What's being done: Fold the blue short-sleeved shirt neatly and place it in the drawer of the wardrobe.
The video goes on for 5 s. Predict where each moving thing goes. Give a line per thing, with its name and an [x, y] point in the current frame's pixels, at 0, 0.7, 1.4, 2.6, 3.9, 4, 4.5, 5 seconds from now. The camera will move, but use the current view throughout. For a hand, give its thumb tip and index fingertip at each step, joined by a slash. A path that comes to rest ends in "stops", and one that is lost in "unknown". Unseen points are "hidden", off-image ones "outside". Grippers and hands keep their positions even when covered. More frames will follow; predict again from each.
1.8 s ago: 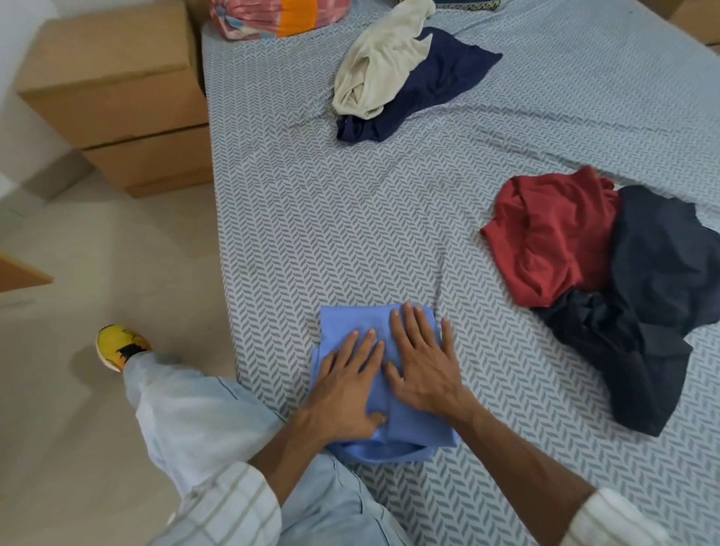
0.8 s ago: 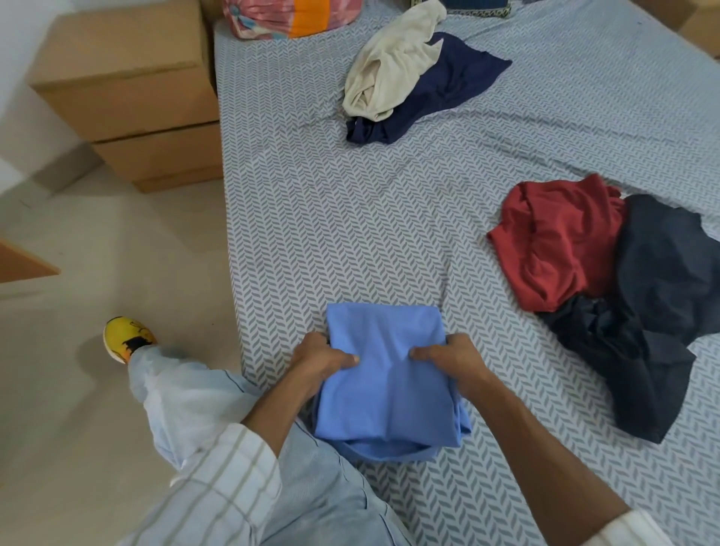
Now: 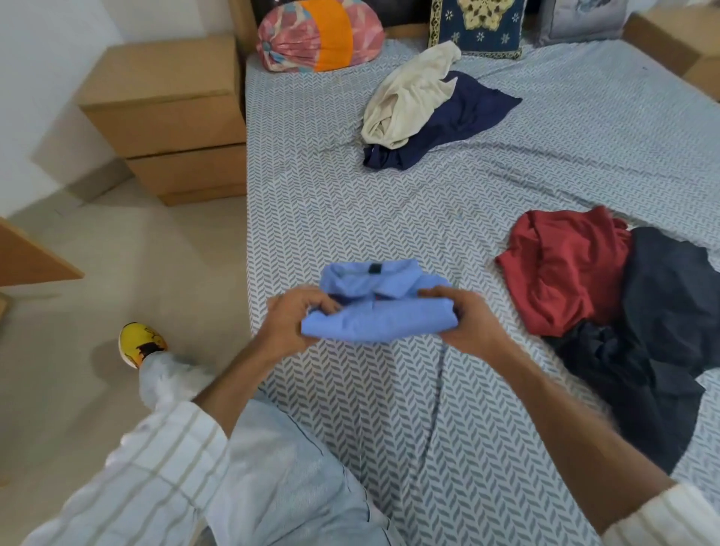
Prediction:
light blue polo shirt: [378, 306] [382, 365] [382, 373] [377, 375] [378, 371] [381, 370] [382, 366] [379, 364]
left hand: [329, 323]/[340, 314] [341, 403]/[319, 380] [337, 418]/[310, 419] [332, 411]/[311, 414] [328, 370]/[314, 376] [329, 353]/[313, 359] [337, 329]/[320, 339] [347, 352]/[348, 345]
right hand: [427, 318]/[419, 300] [420, 447]/[419, 407] [419, 418]/[424, 433] [338, 299]/[353, 314] [403, 311]/[412, 303] [434, 328]/[446, 325] [431, 330]/[447, 342] [404, 352]/[411, 348]

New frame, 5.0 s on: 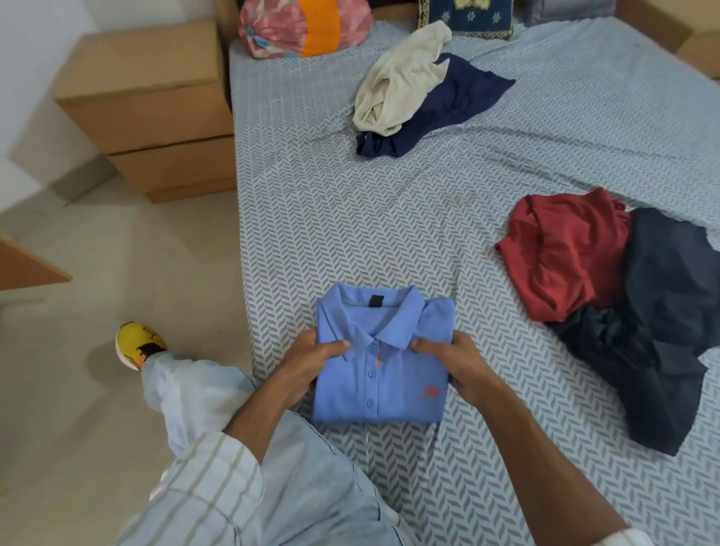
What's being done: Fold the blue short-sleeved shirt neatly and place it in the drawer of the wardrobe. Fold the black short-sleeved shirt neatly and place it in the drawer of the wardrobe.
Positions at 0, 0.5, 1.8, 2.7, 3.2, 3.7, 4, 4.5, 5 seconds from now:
light blue polo shirt: [382, 357] [316, 400] outside hidden hidden outside outside hidden hidden
left hand: [350, 346]/[350, 339] [278, 362]/[275, 322] [20, 244]/[37, 213] outside unknown
right hand: [408, 344]/[414, 339] [361, 346]/[353, 324] [116, 234]/[123, 210] outside outside outside outside outside [133, 98]/[170, 92]

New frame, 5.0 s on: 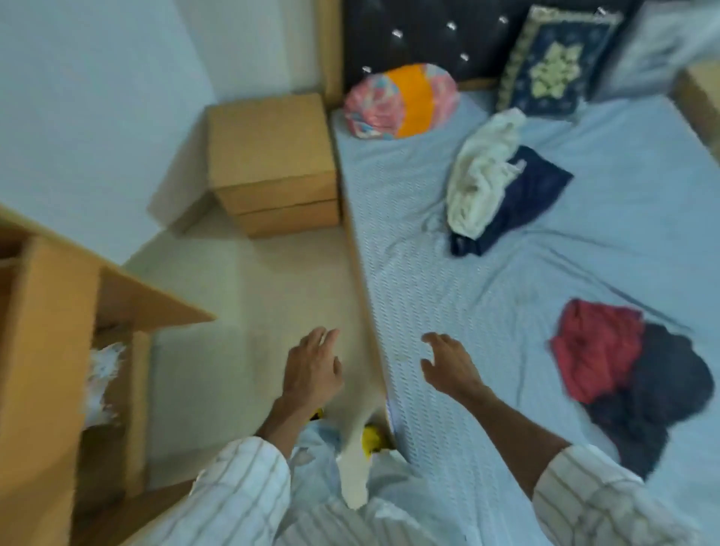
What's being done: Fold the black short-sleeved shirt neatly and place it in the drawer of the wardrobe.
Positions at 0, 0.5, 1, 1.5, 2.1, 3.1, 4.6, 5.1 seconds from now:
black polo shirt: [652, 394] [652, 394] [652, 394] [652, 394] [669, 428] [586, 431] [531, 394] [511, 353]
left hand: [335, 366]/[334, 340] [456, 425]/[461, 401] [461, 419]/[461, 410] [486, 446]/[480, 429] [523, 451]/[520, 425] [608, 409]/[609, 381] [483, 344]/[482, 349] [461, 304]/[463, 297]
right hand: [425, 361]/[425, 338] [505, 447]/[524, 417] [494, 444]/[518, 412] [522, 447]/[526, 431] [615, 442]/[637, 434] [605, 378]/[607, 380] [602, 380]/[622, 383] [613, 312]/[608, 312]

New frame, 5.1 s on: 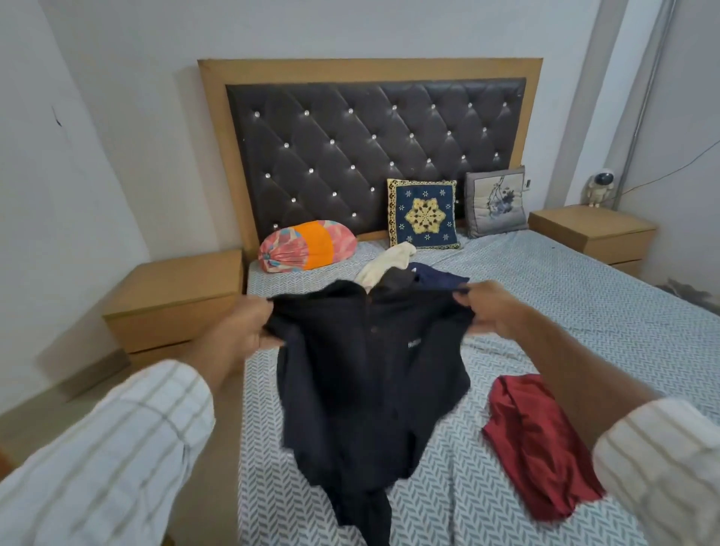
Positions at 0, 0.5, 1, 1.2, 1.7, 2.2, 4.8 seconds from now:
black polo shirt: [366, 388] [351, 205] [382, 403] [394, 462] [394, 492] [394, 514] [421, 478]
left hand: [273, 311]/[282, 310] [225, 139]/[246, 114] [304, 476]/[313, 474] outside outside outside outside
right hand: [455, 299]/[450, 300] [489, 157]/[462, 115] [519, 453]/[487, 440] outside/[510, 528] outside outside [629, 523]/[646, 511]

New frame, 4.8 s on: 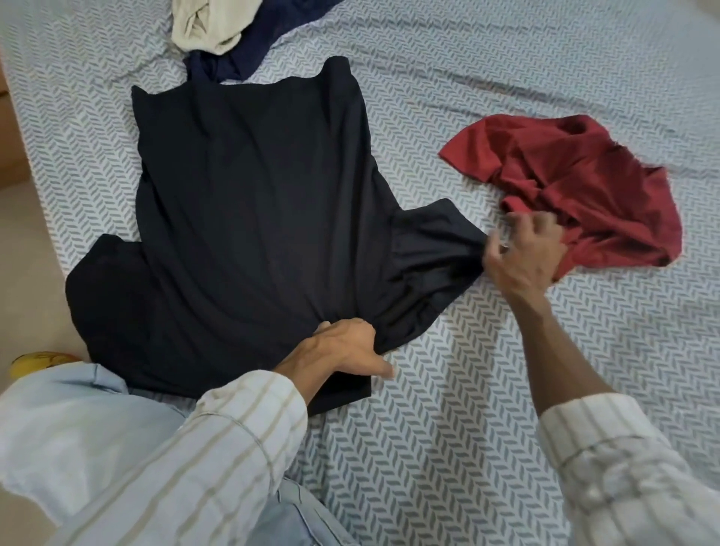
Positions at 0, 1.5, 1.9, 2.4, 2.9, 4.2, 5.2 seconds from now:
black polo shirt: [264, 231] [338, 169] [335, 168] [276, 238] [274, 255] [213, 263] [206, 228]
left hand: [395, 370]/[365, 358] [467, 200]/[464, 186] [470, 208]/[469, 184] [401, 354]/[386, 333] [372, 399]/[390, 383] [58, 321]/[60, 326] [70, 312]/[42, 295]
right hand: [501, 234]/[521, 221] [522, 251]/[535, 250] [529, 261]/[540, 252] [515, 256]/[535, 253] [465, 322]/[499, 296] [91, 375]/[104, 367] [100, 217]/[91, 217]

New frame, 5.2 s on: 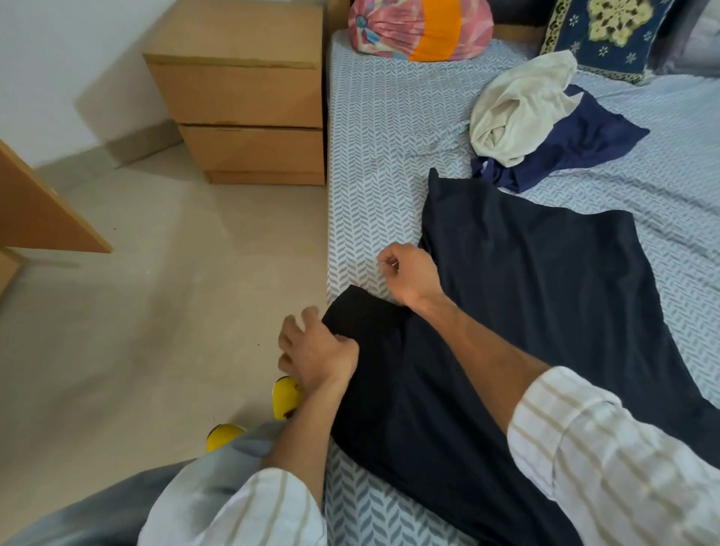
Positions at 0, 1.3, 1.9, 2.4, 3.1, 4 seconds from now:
black polo shirt: [523, 332] [475, 293] [473, 288] [485, 288] [536, 296] [597, 307]
left hand: [336, 342]/[316, 312] [409, 277]/[405, 279] [407, 271]/[403, 274] [397, 265]/[390, 263] [591, 264]/[585, 255] [657, 224]/[674, 223]
right hand: [388, 266]/[380, 262] [434, 162]/[440, 168] [434, 151]/[438, 159] [441, 164]/[448, 151] [675, 293]/[673, 289] [666, 291]/[674, 298]

